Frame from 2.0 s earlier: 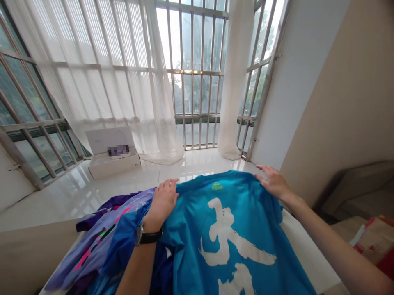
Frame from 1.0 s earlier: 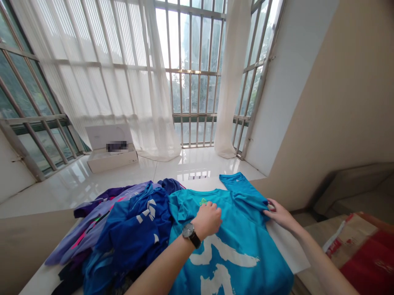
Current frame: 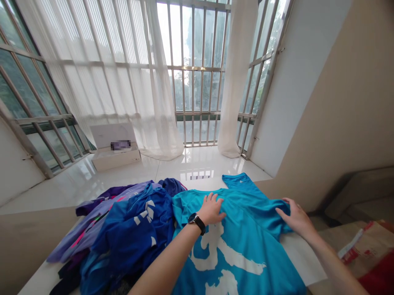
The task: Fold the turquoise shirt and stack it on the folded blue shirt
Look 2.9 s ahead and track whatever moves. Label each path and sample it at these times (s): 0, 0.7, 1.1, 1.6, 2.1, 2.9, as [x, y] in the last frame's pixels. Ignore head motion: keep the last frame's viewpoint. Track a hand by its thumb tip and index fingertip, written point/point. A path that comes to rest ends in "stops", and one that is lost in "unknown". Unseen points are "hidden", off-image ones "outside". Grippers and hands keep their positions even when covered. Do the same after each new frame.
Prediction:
turquoise shirt with white lettering: [229, 248] [223, 250] [221, 252] [222, 248] stops
left hand: [227, 216]/[224, 200] [178, 202]/[182, 205] [137, 184]/[142, 188] [199, 207]/[202, 207] [219, 209]/[215, 196] [219, 209]/[214, 197]
right hand: [279, 208]/[283, 201] [267, 233]/[269, 225] [266, 233]/[267, 226] [267, 233]/[267, 227] [271, 233]/[271, 226] [280, 211]/[283, 215]

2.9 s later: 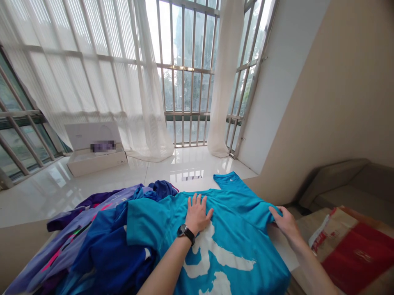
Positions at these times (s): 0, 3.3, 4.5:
turquoise shirt with white lettering: [217, 248] [201, 245] [209, 241]
left hand: [212, 209]/[207, 197] [198, 207]/[201, 209] [172, 208]/[169, 201]
right hand: [267, 206]/[269, 210] [225, 204]/[229, 200] unknown

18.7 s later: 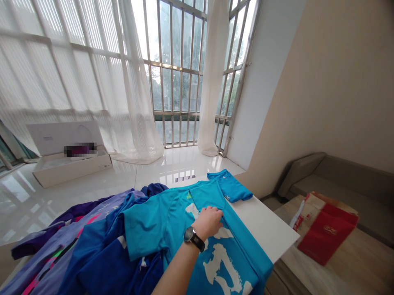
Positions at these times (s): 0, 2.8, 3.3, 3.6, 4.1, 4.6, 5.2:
turquoise shirt with white lettering: [212, 243] [211, 241] [212, 239] [212, 240] [211, 238] [210, 234] [208, 238]
left hand: [222, 225]/[224, 218] [243, 241]/[245, 244] [209, 219]/[209, 216] [206, 209]/[209, 213] [209, 212]/[207, 204] [207, 210]/[199, 197] [207, 211]/[197, 197]

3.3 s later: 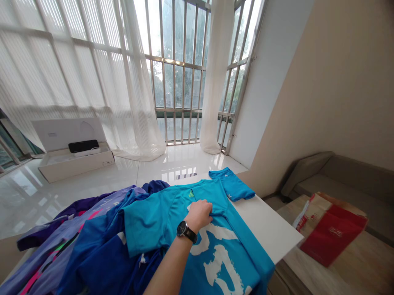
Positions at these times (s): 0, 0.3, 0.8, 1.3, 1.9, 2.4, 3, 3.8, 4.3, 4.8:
turquoise shirt with white lettering: [212, 238] [212, 238] [211, 237] [211, 232] [208, 236] [208, 236] [207, 244] [208, 237] [208, 239] [208, 241]
left hand: [210, 217]/[210, 214] [207, 207]/[210, 211] [210, 210]/[208, 202] [208, 208]/[200, 195] [208, 209]/[198, 195] [162, 204]/[157, 201] [134, 211]/[133, 210] [190, 198]/[192, 195] [190, 196]/[192, 192] [179, 209]/[183, 204]

